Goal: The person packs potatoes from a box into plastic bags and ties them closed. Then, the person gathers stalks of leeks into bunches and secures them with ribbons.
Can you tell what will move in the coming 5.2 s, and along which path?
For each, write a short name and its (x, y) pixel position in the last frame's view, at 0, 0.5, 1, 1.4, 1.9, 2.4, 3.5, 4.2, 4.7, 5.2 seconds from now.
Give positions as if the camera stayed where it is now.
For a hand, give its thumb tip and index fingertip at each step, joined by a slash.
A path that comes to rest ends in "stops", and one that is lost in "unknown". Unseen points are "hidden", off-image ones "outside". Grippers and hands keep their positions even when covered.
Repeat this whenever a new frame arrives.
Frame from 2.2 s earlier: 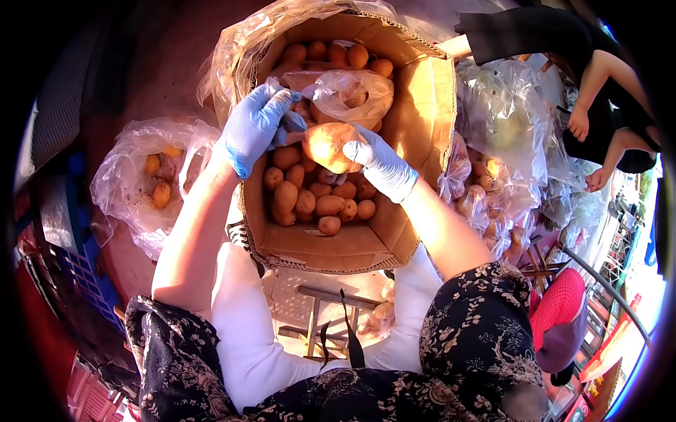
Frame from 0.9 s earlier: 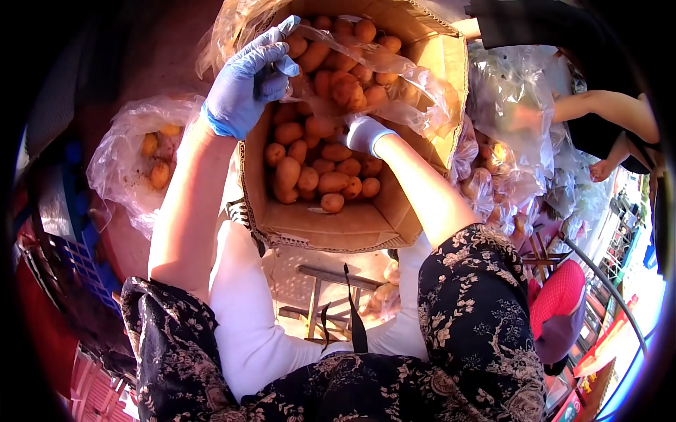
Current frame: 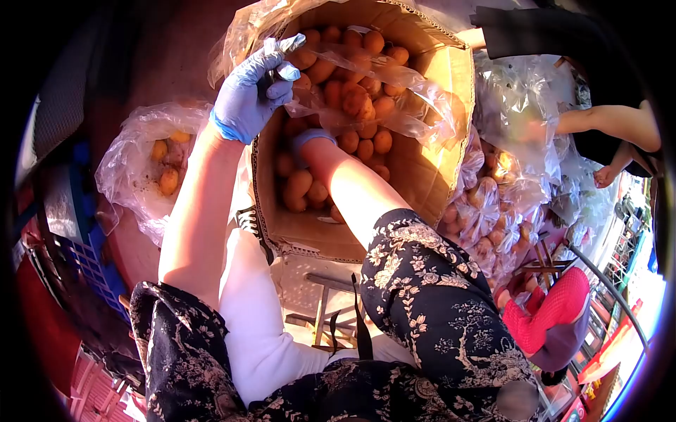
small clear plastic bag: (370, 97) (377, 91) (375, 90) (377, 88) (356, 80) (350, 79) (368, 116) (384, 113) (374, 106) (379, 95)
yellow potato: hidden (359, 142) (375, 86) (367, 99) (394, 75) (397, 64) hidden hidden hidden hidden
yellow potato: hidden (397, 168) (384, 123) (376, 146) (397, 119) (401, 101) hidden hidden hidden hidden
smooth oval potato: (342, 213) (342, 213) (342, 213) (342, 213) (342, 213) (342, 213) (339, 214) (369, 151) stops
left hand: (278, 50)/(300, 42) (311, 91)/(329, 90) (367, 137)/(360, 80) (361, 115)/(361, 105) (333, 97)/(353, 86) (352, 88)/(367, 81) (280, 41)/(326, 37) (309, 49)/(340, 45) (293, 42)/(327, 33) (266, 56)/(310, 43)
right hand: (289, 145)/(287, 131) (385, 130)/(343, 118) (400, 83)/(367, 86) (392, 83)/(353, 95) (416, 69)/(385, 73) (415, 70)/(390, 64) (348, 208)/(334, 201) (363, 166)/(367, 142) (306, 174)/(307, 166) (296, 184)/(293, 168)

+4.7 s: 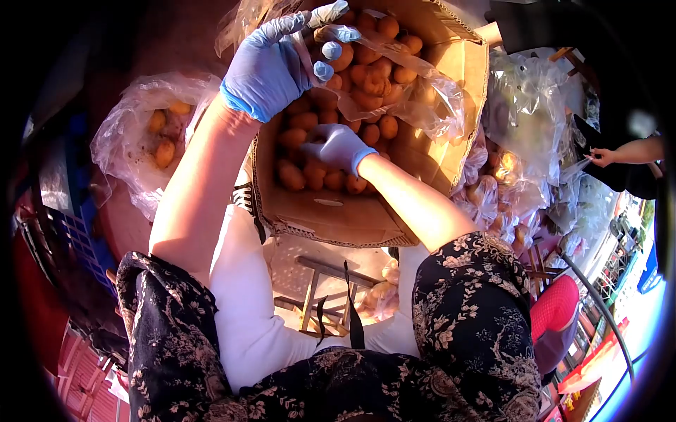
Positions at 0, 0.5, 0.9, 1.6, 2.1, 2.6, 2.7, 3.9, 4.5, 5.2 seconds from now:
small clear plastic bag: (391, 84) (390, 81) (389, 83) (391, 85) (384, 67) (409, 78) (420, 82) (358, 124) (355, 115) (380, 107)
large clear plastic bag: (148, 137) (148, 137) (148, 137) (148, 137) (148, 137) (148, 137) (148, 137) (148, 137) (148, 137) (142, 155)
smooth oval potato: (375, 132) (374, 133) (373, 133) (388, 108) (364, 87) (347, 67) (344, 47) hidden hidden hidden
rough oval potato: hidden hidden (408, 175) (398, 151) (420, 138) (371, 106) (355, 81) hidden hidden hidden
left hand: (313, 10)/(350, 6) (283, 22)/(329, 15) (311, 32)/(343, 29) (388, 130)/(393, 97) (350, 72)/(374, 77) (319, 53)/(335, 48) (322, 57)/(335, 39) (307, 126)/(324, 106) (286, 102)/(314, 84) (156, 131)/(159, 125)
right hand: (307, 153)/(309, 145) (296, 163)/(294, 147) (390, 119)/(359, 130) (402, 104)/(383, 112) (430, 88)/(388, 82) (370, 54)/(340, 70) (361, 41)/(339, 47) (420, 152)/(432, 147) (366, 125)/(367, 118) (92, 84)/(95, 68)

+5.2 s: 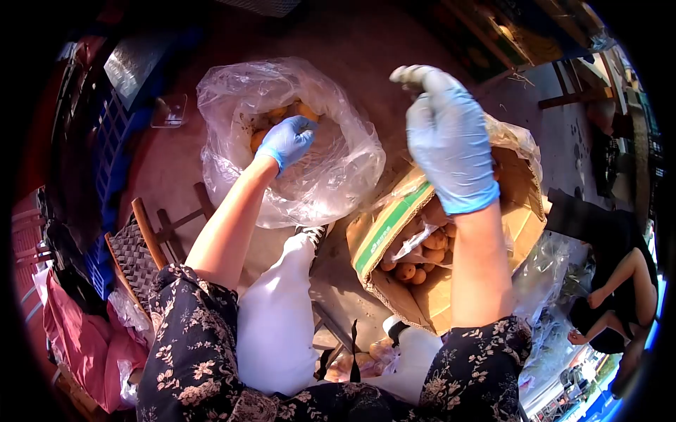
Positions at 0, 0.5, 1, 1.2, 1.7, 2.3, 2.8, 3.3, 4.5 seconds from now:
small clear plastic bag: (423, 241) (423, 241) (423, 241) (423, 241) (423, 241) (423, 241) (423, 241) (481, 261) (504, 247)
large clear plastic bag: (290, 142) (294, 100) (290, 130) stops
yellow potato: (306, 112) (334, 100) (333, 101) (326, 130) (313, 128) (417, 219) (447, 238) hidden hidden
yellow potato: (328, 165) (328, 165) (299, 105) (303, 141) (315, 118) (465, 255) hidden hidden hidden
yellow potato: hidden (277, 100) (277, 102) (283, 103) (285, 115) (289, 131) (463, 263) (444, 239) hidden
yellow potato: hidden (268, 122) (275, 119) (275, 125) (273, 139) (271, 159) (448, 273) hidden hidden
yellow potato: (277, 114) (277, 114) (277, 114) (277, 114) (277, 114) (277, 114) (277, 114) (277, 114) (329, 127)
left hand: (312, 132)/(310, 126) (290, 63)/(291, 48) (284, 128)/(270, 95) (288, 124)/(281, 94) (282, 144)/(272, 128) (269, 129)/(287, 137) (468, 251)/(457, 267) (438, 228)/(435, 232) (339, 131)/(335, 109)
right hand: (418, 95)/(412, 72) (330, 94)/(343, 78) (306, 125)/(321, 108) (314, 154)/(325, 137) (287, 127)/(305, 127) (484, 264)/(462, 214) (452, 246)/(452, 245) (446, 256)/(452, 256) (435, 228)/(438, 227)

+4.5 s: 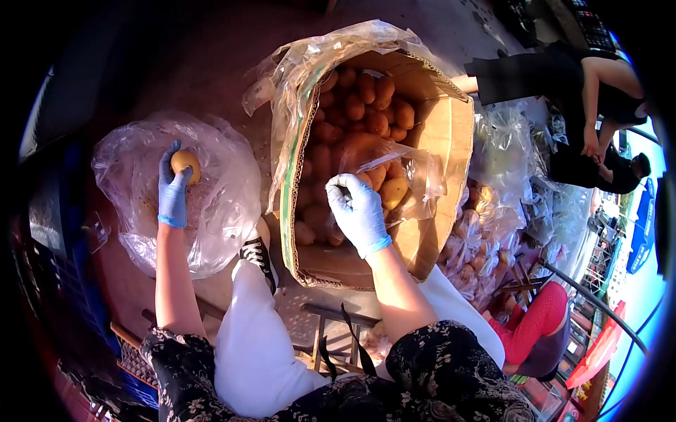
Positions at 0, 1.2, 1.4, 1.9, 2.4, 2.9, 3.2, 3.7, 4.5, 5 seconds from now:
small clear plastic bag: (386, 177) (386, 214) (393, 226) (473, 345) outside (425, 420) (431, 418) (398, 375) (377, 320) (354, 303)
left hand: (190, 166)/(181, 147) (350, 216)/(347, 219) (328, 177)/(330, 186) (427, 301)/(397, 304) outside (371, 372)/(350, 343) (366, 367)/(363, 357) (395, 382)/(413, 365) (367, 323)/(369, 323) (324, 311)/(328, 310)
right hand: (331, 188)/(335, 185) (415, 225)/(412, 235) (464, 213)/(464, 214) (564, 349)/(558, 352) (513, 414)/(509, 413) (475, 409)/(467, 405) outside (430, 365)/(432, 362) (360, 346)/(354, 335) (391, 300)/(390, 302)

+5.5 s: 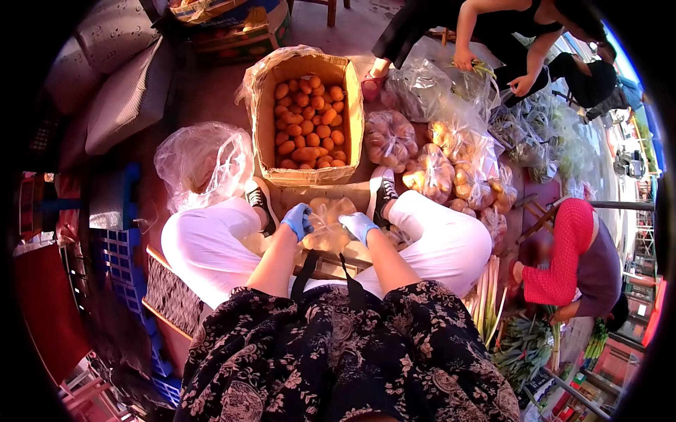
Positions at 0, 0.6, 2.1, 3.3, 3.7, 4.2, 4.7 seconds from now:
small clear plastic bag: (328, 224) (323, 220) (333, 218) (529, 309) (492, 285) (440, 189) (395, 164)
left hand: (308, 205)/(306, 211) (280, 208)/(282, 213) (315, 214)/(313, 212) (511, 270)/(517, 239) (486, 210)/(487, 186) (312, 166)/(323, 171) (291, 160)/(302, 164)
right hand: (336, 217)/(340, 225) (362, 198)/(358, 203) (330, 218)/(330, 223) (555, 301)/(544, 310) (520, 278)/(512, 286) (478, 192)/(474, 200) (428, 167)/(427, 175)

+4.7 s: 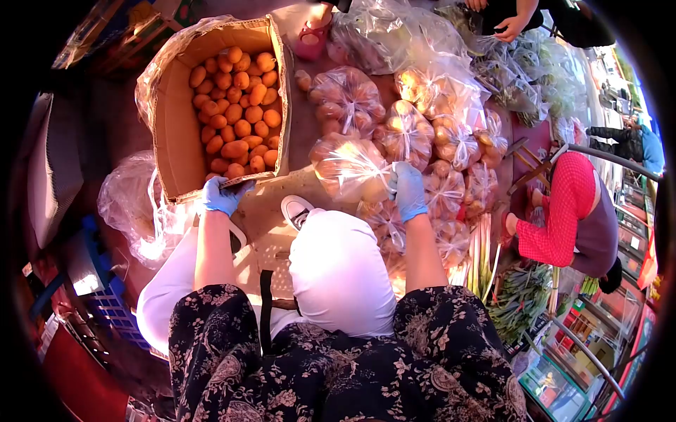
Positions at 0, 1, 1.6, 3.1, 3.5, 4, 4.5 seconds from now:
small clear plastic bag: (351, 169) (317, 175) (303, 199) stops
large clear plastic bag: (143, 207) (143, 207) (143, 207) (59, 230) (62, 239) (132, 249) (128, 273)
open cardboard box of potatoes: (220, 108) (171, 119) (180, 110) stops
left hand: (225, 179)/(240, 176) (196, 218)/(199, 206) (119, 268)/(115, 259) (71, 382)/(61, 365) (145, 360)/(157, 330) (118, 375)/(106, 341) (165, 365)/(159, 341)
right hand: (398, 162)/(398, 176) (372, 159)/(369, 162) (170, 174)/(159, 174) (111, 311)/(100, 267) (95, 362)/(94, 371) (152, 369)/(158, 309) (127, 403)/(112, 369)

